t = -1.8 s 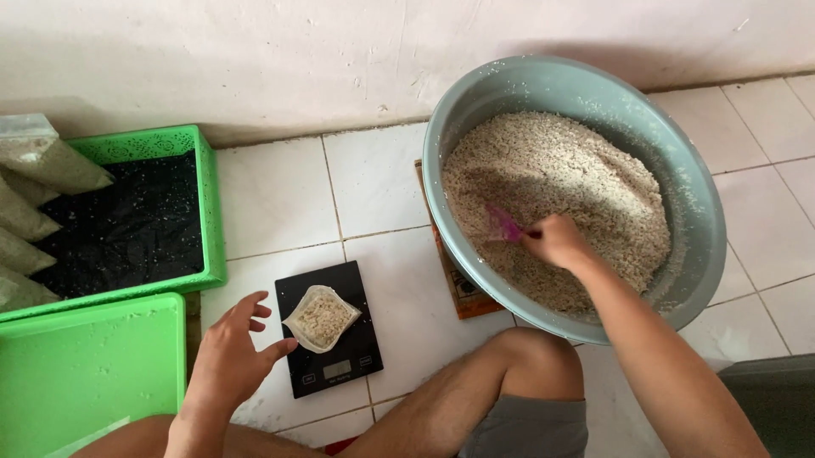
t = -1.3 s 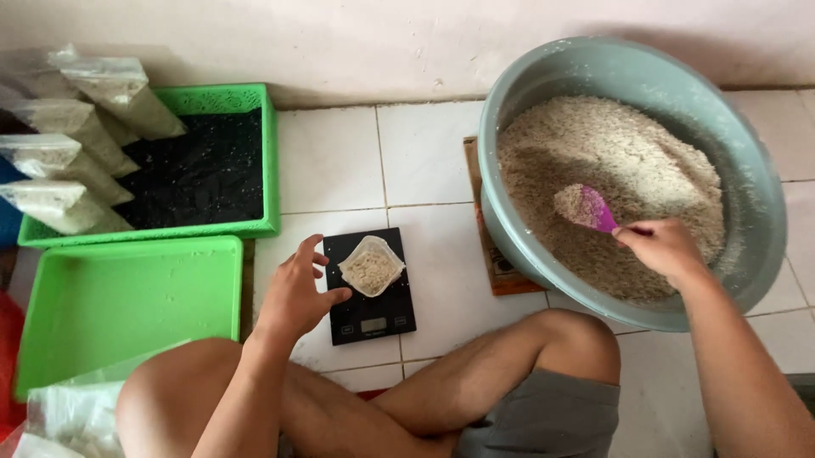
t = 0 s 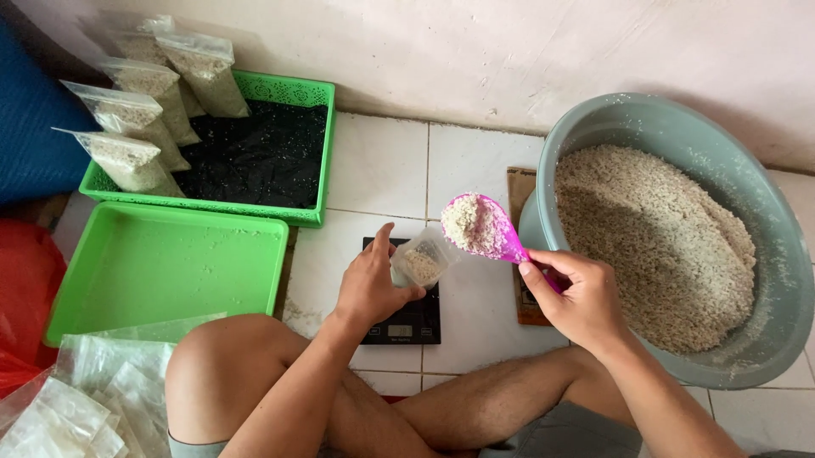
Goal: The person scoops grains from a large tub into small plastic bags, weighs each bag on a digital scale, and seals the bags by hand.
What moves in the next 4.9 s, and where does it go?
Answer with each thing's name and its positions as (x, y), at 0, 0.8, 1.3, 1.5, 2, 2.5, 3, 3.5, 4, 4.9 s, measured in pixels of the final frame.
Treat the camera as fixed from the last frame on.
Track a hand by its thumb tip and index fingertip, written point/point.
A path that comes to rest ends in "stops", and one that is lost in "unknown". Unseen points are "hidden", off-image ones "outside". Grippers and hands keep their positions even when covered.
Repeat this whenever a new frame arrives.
magenta plastic scoop: (490, 233) (501, 221) (642, 219) (629, 236) (584, 252) (586, 252) (627, 243) (584, 227) (499, 218) (628, 192)
right hand: (525, 266)/(522, 255) (531, 244)/(530, 235) (660, 255)/(667, 247) (649, 262)/(649, 264) (602, 273)/(594, 274) (608, 273)/(607, 271) (645, 274)/(645, 272) (616, 271)/(607, 267) (532, 247)/(529, 238) (648, 232)/(655, 217)

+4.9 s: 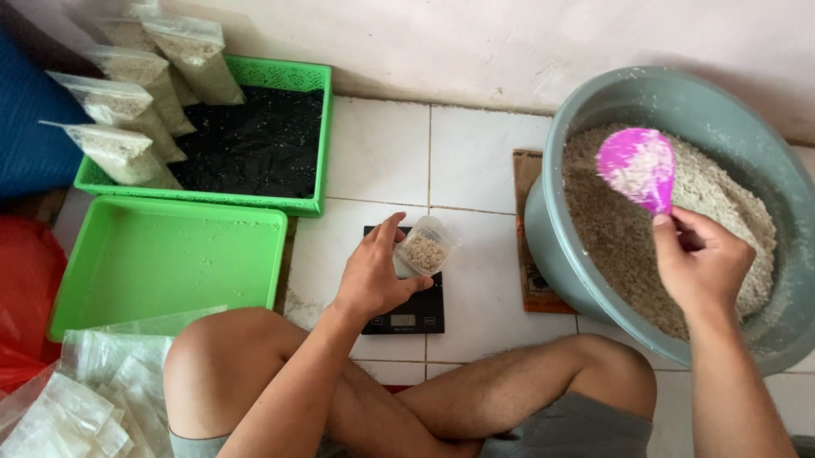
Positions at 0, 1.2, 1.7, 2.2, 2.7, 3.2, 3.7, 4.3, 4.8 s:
magenta plastic scoop: (644, 178) (585, 227) (624, 230) (638, 227) (506, 225) (503, 229) (641, 250) (627, 283) (627, 283)
left hand: (424, 284)/(400, 215) (430, 308)/(392, 217) (409, 306)/(394, 224) (388, 268)/(389, 230) (396, 264)/(394, 219) (395, 263)/(393, 216) (392, 261)/(395, 224) (384, 262)/(387, 213) (379, 261)/(387, 222)
right hand: (665, 222)/(673, 205) (605, 248)/(603, 249) (647, 264)/(643, 267) (666, 272)/(664, 259) (537, 260)/(535, 247) (536, 251)/(534, 239) (666, 286)/(666, 277) (449, 262)/(452, 253) (457, 268)/(455, 262)

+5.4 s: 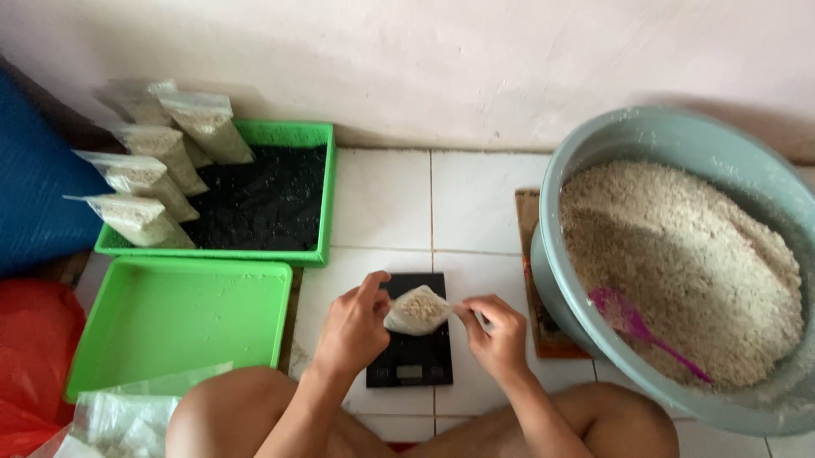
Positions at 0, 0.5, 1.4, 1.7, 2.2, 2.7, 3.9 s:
magenta plastic scoop: (634, 324) (634, 324) (634, 324) (634, 324) (634, 324) (634, 324) (638, 303)
left hand: (379, 310)/(386, 278) (383, 317)/(389, 288) (388, 315)/(393, 288) (388, 320)/(393, 279) (377, 328)/(388, 286) (357, 285)/(337, 254) (350, 275)/(332, 255)
right hand: (457, 310)/(462, 307) (451, 317)/(453, 313) (453, 319)/(449, 310) (453, 326)/(452, 316) (462, 337)/(459, 302) (696, 348)/(685, 328) (624, 309)/(624, 324)

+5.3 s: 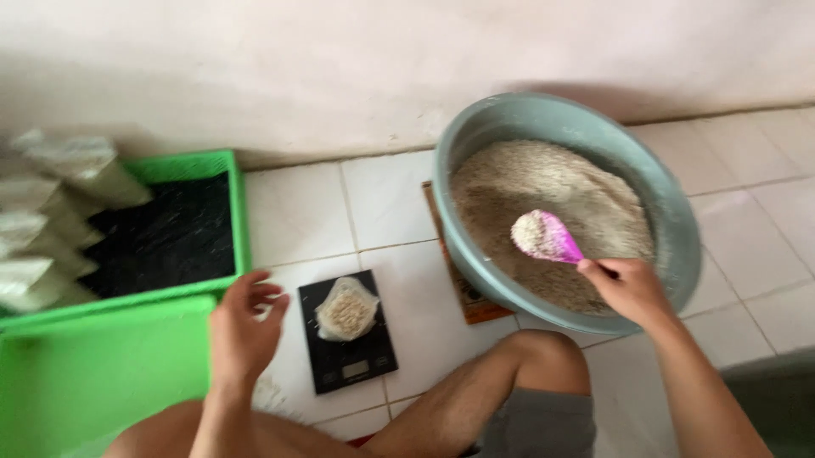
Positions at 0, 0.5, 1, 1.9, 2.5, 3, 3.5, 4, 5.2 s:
magenta plastic scoop: (555, 242) (388, 273) (345, 294) (537, 230) (518, 233) (544, 225) (435, 246) (356, 289) (510, 226)
left hand: (284, 301)/(268, 276) (316, 320)/(319, 285) (317, 318)/(314, 276) (260, 278)/(227, 265) (256, 284)/(219, 273) (263, 287)/(232, 271) (317, 313)/(309, 280) (319, 313)/(314, 280) (278, 291)/(240, 271)
right hand: (583, 269)/(590, 279) (457, 285)/(451, 280) (427, 292)/(429, 283) (570, 255)/(580, 269) (531, 249)/(540, 264) (559, 250)/(558, 258) (498, 264)/(492, 265) (434, 288)/(435, 277) (522, 246)/(526, 257)

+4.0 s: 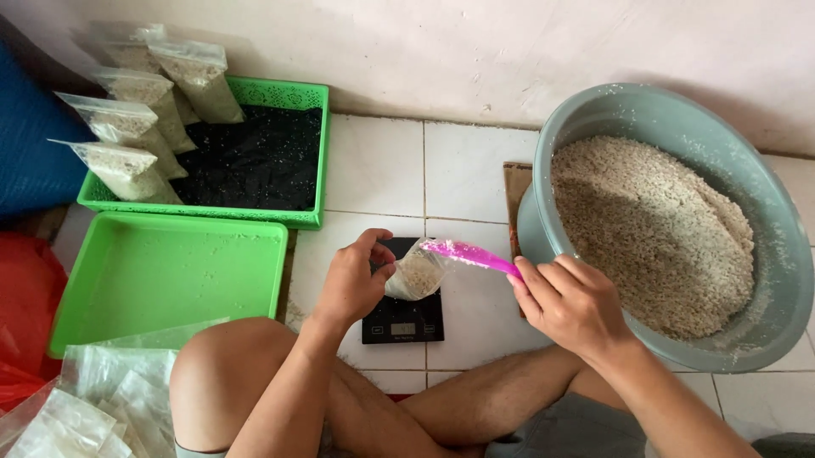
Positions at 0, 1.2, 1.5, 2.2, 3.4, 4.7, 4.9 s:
magenta plastic scoop: (479, 257) (579, 239) (584, 233) (547, 225) (639, 212) (587, 210) (537, 219)
left hand: (390, 273)/(391, 239) (355, 241)/(324, 213) (352, 241)/(323, 213) (386, 271)/(390, 245) (366, 267)/(359, 236) (372, 274)/(376, 235) (379, 278)/(389, 236)
right hand: (516, 277)/(518, 266) (600, 258)/(600, 270) (612, 252)/(610, 256) (584, 268)/(582, 256) (661, 242)/(669, 242) (622, 249)/(620, 248) (570, 262)/(568, 254)

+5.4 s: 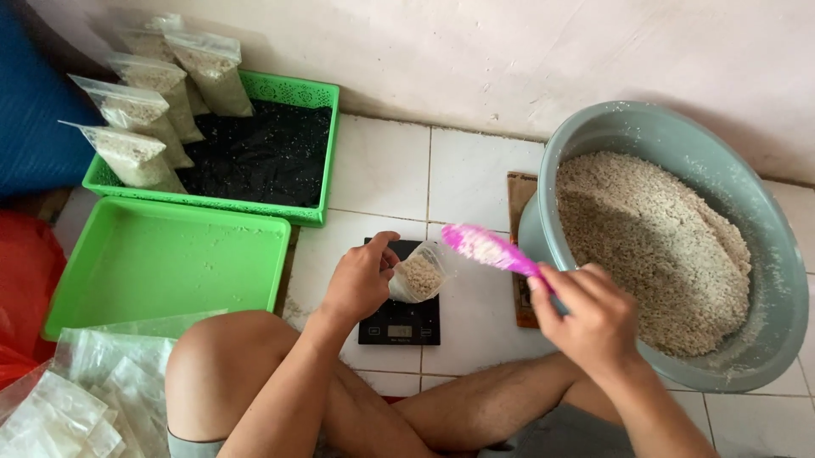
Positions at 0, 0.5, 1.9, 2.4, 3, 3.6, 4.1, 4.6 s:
magenta plastic scoop: (499, 252) (655, 198) (617, 213) (550, 215) (581, 215) (586, 244) (596, 238) (595, 229)
left hand: (387, 279)/(396, 241) (370, 278)/(374, 245) (372, 279)/(380, 245) (388, 277)/(396, 246) (385, 273)/(390, 240) (366, 282)/(366, 250) (365, 280)/(370, 250) (382, 279)/(390, 253)
right hand: (537, 275)/(539, 269) (678, 240)/(681, 237) (640, 250)/(638, 256) (579, 260)/(576, 256) (613, 247)/(616, 242) (610, 263)/(609, 282) (622, 260)/(622, 280) (629, 270)/(628, 267)

